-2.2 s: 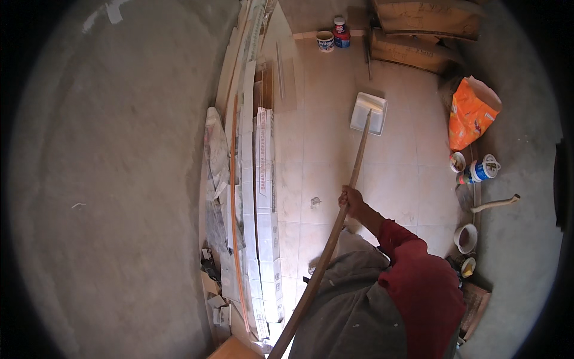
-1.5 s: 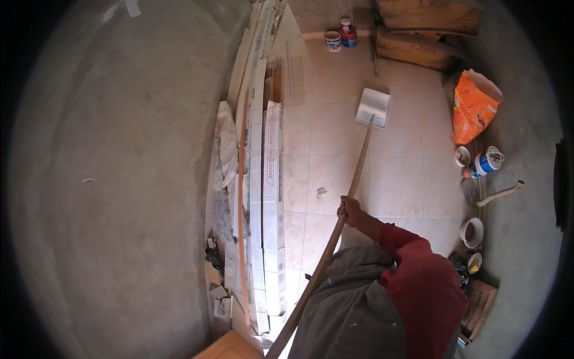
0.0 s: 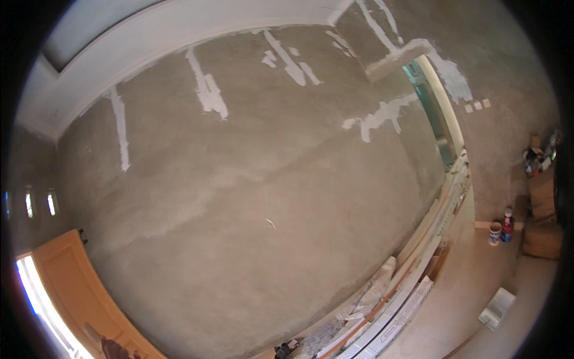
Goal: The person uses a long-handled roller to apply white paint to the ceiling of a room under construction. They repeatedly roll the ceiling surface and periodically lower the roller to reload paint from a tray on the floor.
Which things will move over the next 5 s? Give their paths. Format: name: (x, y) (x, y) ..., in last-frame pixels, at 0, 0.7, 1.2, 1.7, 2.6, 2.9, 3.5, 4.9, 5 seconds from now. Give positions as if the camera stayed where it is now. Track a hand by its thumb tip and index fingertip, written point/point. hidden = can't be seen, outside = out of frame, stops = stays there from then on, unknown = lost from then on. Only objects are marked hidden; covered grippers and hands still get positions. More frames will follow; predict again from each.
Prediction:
paint roller with long wooden handle: (466, 341) (494, 300) (475, 266) (409, 173) (337, 137) (339, 125) (339, 127) (325, 106) (319, 107)
left hand: (138, 346)/(134, 347) (140, 328)/(131, 323) (241, 297)/(237, 296) (324, 298)/(324, 300) (360, 231)/(357, 235) (362, 219)/(355, 221) (352, 181)/(343, 182) (334, 135)/(329, 140) (329, 135)/(324, 141)
right hand: outside (427, 352)/(431, 350) (435, 315)/(432, 319) (401, 224)/(403, 231) (333, 170)/(338, 171) (335, 142)/(339, 141) (328, 107)/(334, 109) (314, 86)/(317, 87) (309, 85)/(310, 86)

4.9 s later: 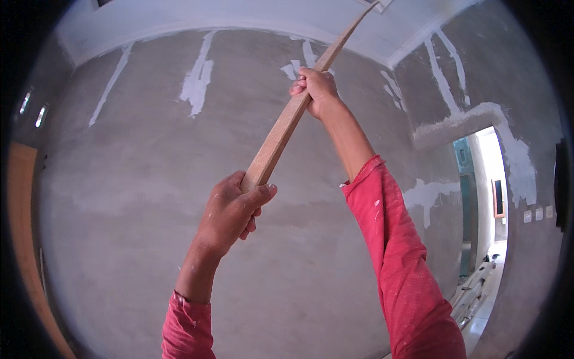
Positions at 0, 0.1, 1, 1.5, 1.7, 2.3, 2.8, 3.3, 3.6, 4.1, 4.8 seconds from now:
paint roller with long wooden handle: (294, 108) (276, 101) (90, 78) (47, 110) (45, 117) (62, 129) (124, 95) (271, 56) (271, 82) (257, 57) (112, 55)
left hand: (274, 186)/(258, 197) (252, 180)/(237, 190) (48, 223)/(49, 228) (29, 262)/(29, 263) (37, 277)/(34, 277) (62, 301)/(57, 301) (95, 287)/(87, 290) (192, 246)/(172, 249) (224, 196)/(202, 198) (204, 142)/(187, 140) (52, 204)/(50, 199)
right hand: (300, 71)/(305, 75) (286, 63)/(289, 66) (89, 92)/(95, 96) (35, 139)/(42, 141) (29, 153)/(36, 156) (39, 167)/(48, 170) (96, 125)/(110, 130) (238, 74)/(244, 83) (276, 50)/(281, 58) (273, 26)/(276, 31) (104, 73)/(106, 79)

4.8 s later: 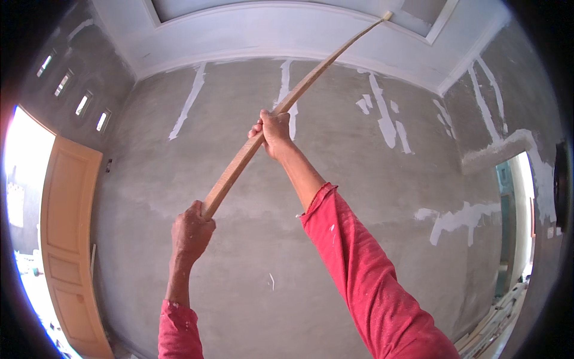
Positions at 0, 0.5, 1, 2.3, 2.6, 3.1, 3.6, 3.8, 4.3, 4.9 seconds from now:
paint roller with long wooden handle: (286, 103) (188, 111) (157, 123) (355, 140) (371, 173) (381, 160) (356, 161) (316, 161) (201, 110) (161, 147)
left hand: (209, 222)/(203, 217) (129, 245)/(121, 241) (112, 278)/(107, 273) (304, 250)/(298, 245) (344, 238)/(337, 232) (354, 213)/(351, 209) (325, 230)/(316, 226) (278, 244)/(270, 241) (144, 279)/(133, 276) (151, 335)/(142, 332)
right hand: (261, 112)/(264, 117) (163, 130)/(170, 133) (124, 164)/(133, 167) (334, 147)/(338, 155) (370, 142)/(374, 149) (384, 133)/(386, 139) (358, 128)/(361, 135) (318, 125)/(322, 133) (172, 126)/(187, 125) (128, 189)/(143, 188)

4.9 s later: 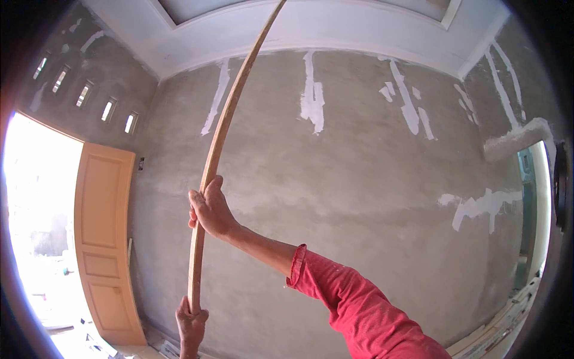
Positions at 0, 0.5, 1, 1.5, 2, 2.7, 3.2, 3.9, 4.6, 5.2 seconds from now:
paint roller with long wooden handle: (214, 153) (293, 148) (393, 141) (437, 145) (437, 112) (417, 96) (299, 80) (159, 89) (185, 125) (322, 123)
left hand: (205, 313)/(197, 311) (264, 313)/(257, 313) (345, 283)/(341, 280) (410, 223)/(405, 217) (412, 179)/(406, 174) (391, 174)/(382, 168) (236, 200)/(225, 196) (115, 264)/(109, 260) (171, 323)/(165, 320) (268, 326)/(261, 323)
right hand: (191, 191)/(204, 188) (273, 190)/(284, 190) (381, 156)/(385, 157) (434, 113)/(436, 118) (432, 82)/(434, 86) (410, 62)/(413, 67) (302, 50)/(307, 53) (131, 118)/(142, 115) (150, 189)/(165, 187) (296, 163)/(311, 161)

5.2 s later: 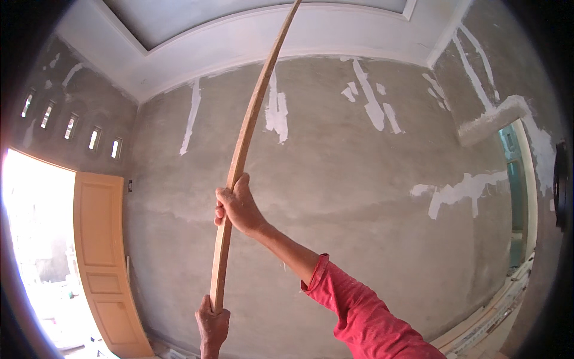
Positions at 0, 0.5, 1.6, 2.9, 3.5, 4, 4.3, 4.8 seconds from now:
paint roller with long wooden handle: (240, 153) (331, 120) (160, 156) (347, 122) (377, 119) (343, 107) (284, 118) (280, 183)
left hand: (222, 310)/(216, 308) (285, 264)/(280, 259) (151, 304)/(146, 301) (313, 295)/(299, 298) (359, 217)/(342, 215) (307, 280)/(291, 283) (253, 319)/(239, 321) outside
right hand: (218, 188)/(231, 185) (311, 140)/(314, 138) (139, 197)/(150, 192) (328, 143)/(334, 148) (372, 84)/(376, 90) (322, 127)/(328, 133) (251, 170)/(265, 166) (251, 120)/(266, 122)

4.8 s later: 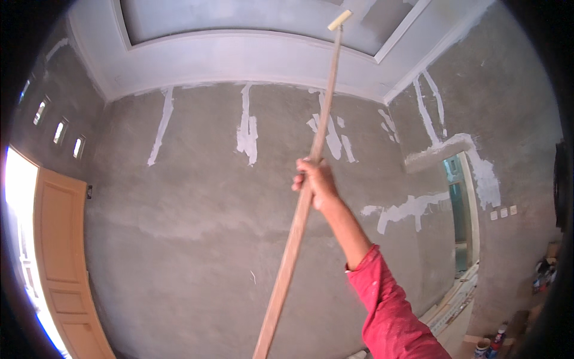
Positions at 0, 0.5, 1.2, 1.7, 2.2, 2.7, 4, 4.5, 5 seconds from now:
paint roller with long wooden handle: (303, 206) (433, 228) outside outside outside outside outside outside hidden
left hand: outside outside (134, 346)/(131, 342) (99, 302)/(97, 300) (100, 277)/(95, 278) (106, 301)/(102, 296) (96, 296)/(94, 287) (114, 287)/(114, 274) unknown
right hand: (300, 161)/(307, 163) (421, 241)/(428, 251) outside outside unknown

